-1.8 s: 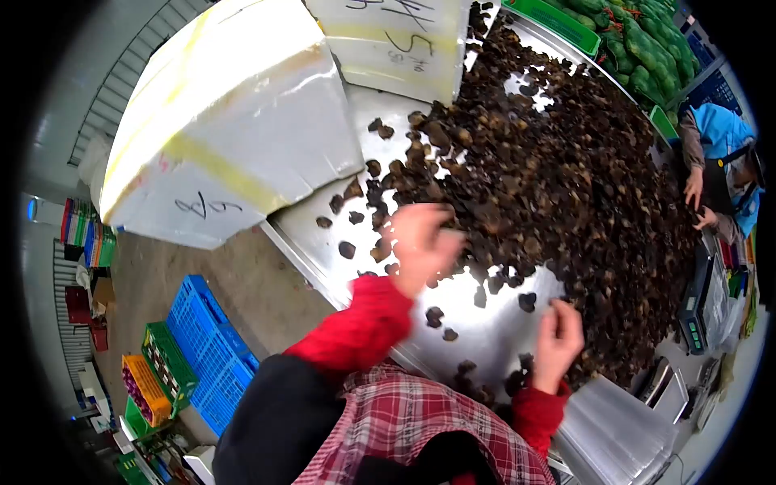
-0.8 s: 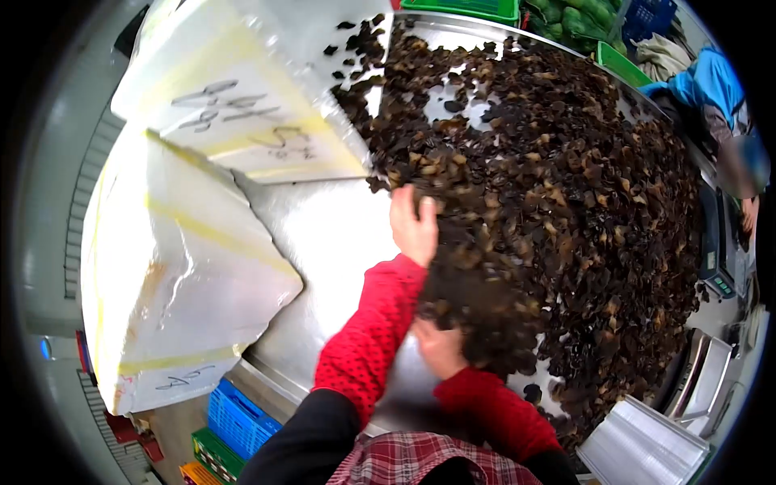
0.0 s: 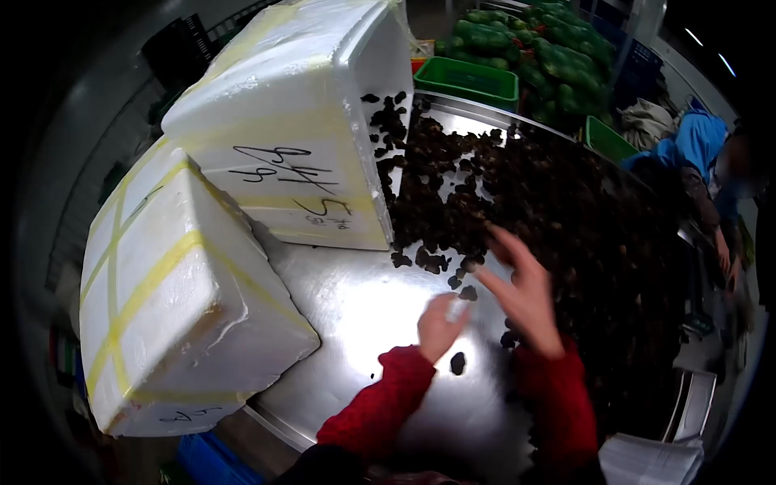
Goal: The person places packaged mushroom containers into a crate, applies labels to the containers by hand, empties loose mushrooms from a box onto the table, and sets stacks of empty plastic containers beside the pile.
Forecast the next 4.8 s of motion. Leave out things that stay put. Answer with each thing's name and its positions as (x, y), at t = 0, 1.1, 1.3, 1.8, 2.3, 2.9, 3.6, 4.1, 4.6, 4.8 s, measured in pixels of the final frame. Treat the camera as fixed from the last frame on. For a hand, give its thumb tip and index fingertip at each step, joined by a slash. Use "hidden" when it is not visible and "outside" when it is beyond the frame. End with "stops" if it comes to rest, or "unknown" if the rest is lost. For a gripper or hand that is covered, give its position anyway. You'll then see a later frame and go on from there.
open white foam box: (303, 127) (619, 356) (191, 331) hidden outside (251, 456) (251, 456) (251, 456) hidden hidden
pile of dark wood ear mushrooms: (558, 236) (586, 376) (586, 376) (586, 376) (586, 376) (586, 376) (629, 307) (581, 250) (566, 232) (548, 226)

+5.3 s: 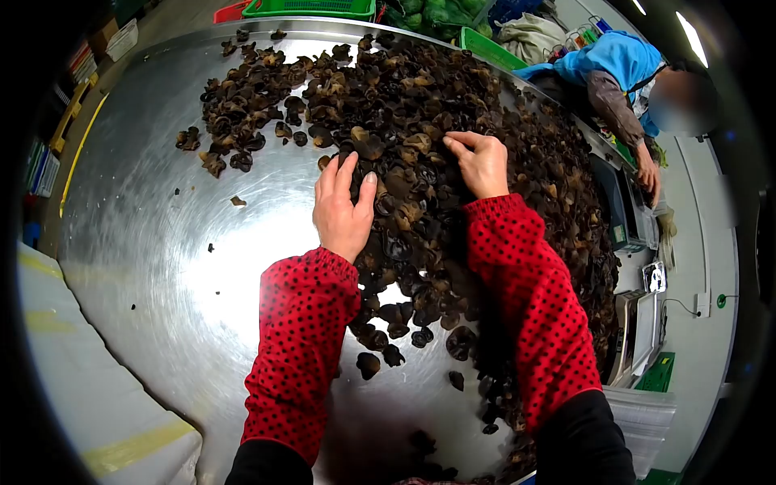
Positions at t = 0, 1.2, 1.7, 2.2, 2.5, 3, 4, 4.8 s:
stack of clear plastic containers: (638, 430) (638, 430) (638, 430) (638, 430) (638, 430) (638, 430) (640, 429) (620, 402)
pile of dark wood ear mushrooms: (443, 182) (373, 140) (442, 194) (512, 241) (543, 266) (555, 329) stops
left hand: (372, 177)/(354, 156) (347, 226)/(327, 194) (339, 214)/(320, 183) (364, 199)/(352, 173) (514, 201)/(500, 169) (387, 477)/(382, 450) (556, 459)/(560, 450) (552, 458)/(560, 444)
right hand: (452, 140)/(454, 135) (220, 87)/(212, 84) (504, 109)/(503, 105) (441, 393)/(436, 385) (569, 320)/(562, 313) outside (657, 432)/(659, 420) (627, 436)/(623, 428)

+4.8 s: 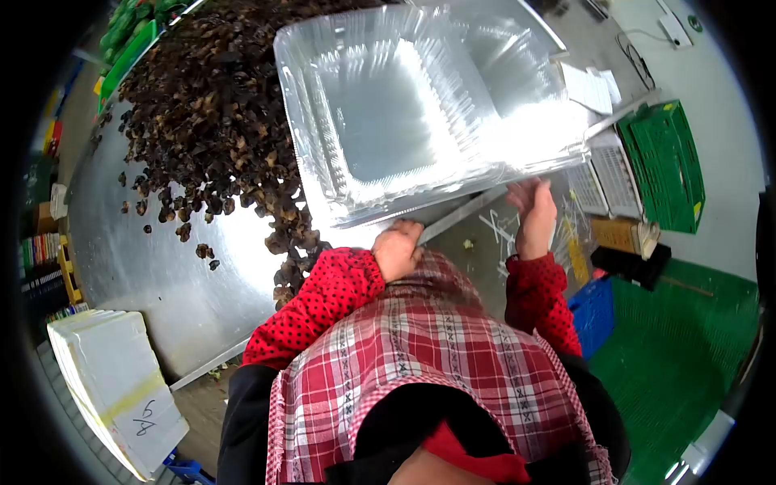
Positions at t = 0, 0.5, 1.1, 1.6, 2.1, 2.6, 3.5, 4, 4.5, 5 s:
stack of clear plastic containers: (424, 115) (399, 109) (404, 111) (397, 116) (397, 110) (400, 127) (345, 130) (338, 132) (345, 132) (360, 137)
pile of dark wood ear mushrooms: (212, 115) (212, 115) (212, 115) (226, 103) (251, 85) (240, 95) (230, 101) (223, 103) (203, 113) (203, 113)
small dark mushroom piece: hidden hidden hidden hidden hidden hidden hidden hidden (189, 160) (178, 354)
left hand: (419, 252)/(418, 227) (426, 250)/(403, 239) (377, 275)/(378, 267) (295, 308)/(294, 301) (259, 118)/(252, 112) (260, 115)/(255, 115) (211, 145)/(207, 140) (217, 150)/(212, 145) (195, 165)/(189, 164) (182, 351)/(179, 354)
right hand: (552, 182)/(538, 170) (409, 213)/(444, 158) (439, 186)/(485, 130) (443, 207)/(483, 141) (475, 172)/(487, 131) (532, 198)/(540, 144) (468, 195)/(513, 129) (446, 164)/(495, 129) (455, 180)/(499, 127) (443, 189)/(487, 115)

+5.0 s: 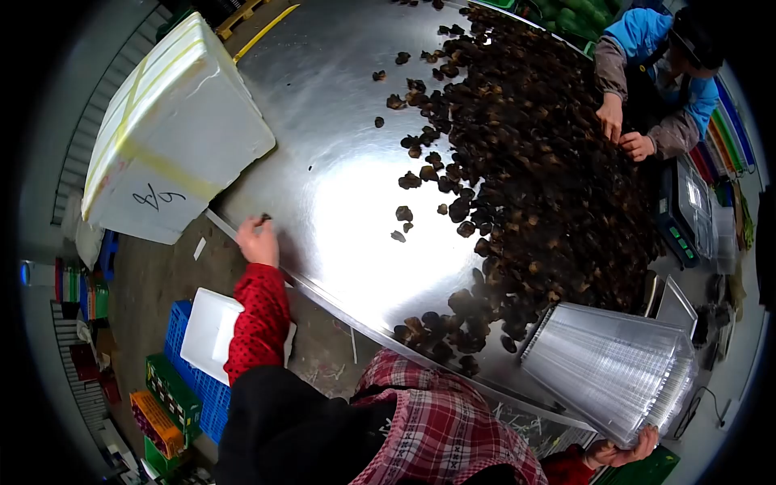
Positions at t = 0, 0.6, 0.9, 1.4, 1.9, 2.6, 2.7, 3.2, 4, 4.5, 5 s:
pile of dark wood ear mushrooms: (540, 182) (540, 182) (540, 182) (556, 157) (546, 153) (546, 153) (558, 162) (592, 193) (569, 179) (551, 181) (551, 181)
small dark mushroom piece: (263, 219) (245, 228) stops
small dark mushroom piece: hidden hidden hidden hidden (410, 112) (267, 191) stops
left hand: (269, 223)/(263, 220) (277, 208)/(265, 193) (378, 144)/(367, 132) (438, 83)/(440, 78) (401, 107)/(408, 100) (423, 182)/(393, 158) (475, 161)/(444, 140) (615, 179)/(616, 170) (571, 236)/(570, 231) (484, 271)/(479, 272) (401, 341)/(397, 308)
right hand: (614, 441)/(647, 431) (612, 440)/(643, 431) (624, 457)/(648, 431) (633, 432)/(646, 426) (619, 451)/(640, 430) (628, 448)/(642, 430) (632, 446)/(641, 430) (623, 466)/(633, 436) (623, 447)/(633, 434) (623, 460)/(635, 432) (660, 440)/(678, 414)

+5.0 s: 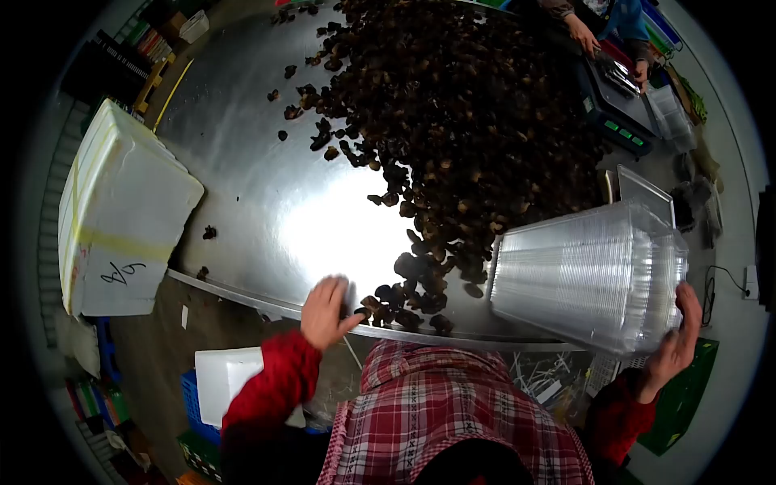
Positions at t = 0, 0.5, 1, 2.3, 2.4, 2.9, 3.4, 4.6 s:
stack of clear plastic containers: (592, 276) (593, 280) (603, 276) (541, 295) (492, 307) (277, 227) (440, 267) (293, 290)
pile of dark wood ear mushrooms: (455, 127) (470, 130) (484, 133) (569, 119) (569, 119) (569, 119) (570, 178) (499, 143)
left hand: (359, 322)/(343, 291) (473, 223)/(485, 189) (486, 249)/(497, 218) (397, 309)/(420, 248) (281, 313)/(309, 255) (145, 256)/(158, 245) (430, 315)/(416, 291) (356, 357)/(349, 398)
right hand: (670, 328)/(681, 292) (649, 322)/(659, 301) (677, 356)/(692, 340) (618, 296)/(591, 283) (603, 292)/(566, 277) (521, 306)/(525, 300) (510, 293)/(508, 270) (376, 233)/(361, 222)

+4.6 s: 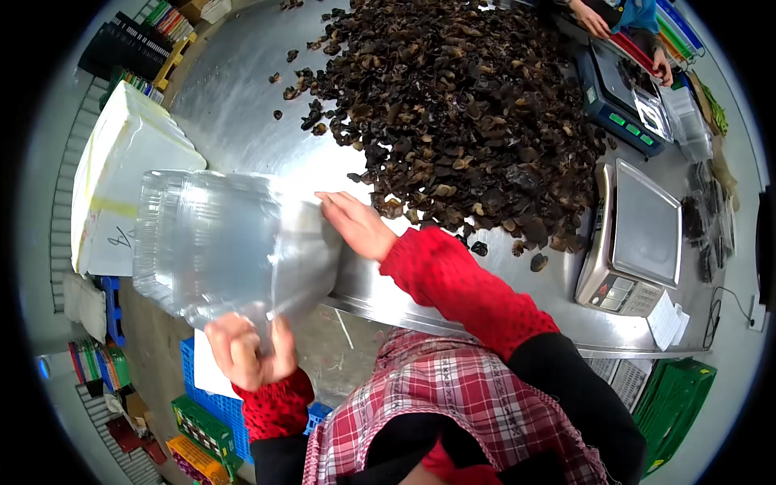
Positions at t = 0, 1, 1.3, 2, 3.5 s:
stack of clear plastic containers: (236, 249) (310, 243) (334, 254) (286, 263) (282, 262)
pile of dark wood ear mushrooms: (461, 121) (476, 117) (473, 111) stops
left hand: (275, 312)/(260, 346) (327, 316)/(320, 301) (333, 312)/(324, 305) (202, 283)/(187, 284) (277, 308)/(266, 307)
right hand: (326, 205)/(320, 195) (444, 184)/(446, 165) (547, 259)/(546, 245) (570, 304)/(569, 277) (658, 237)/(661, 230)

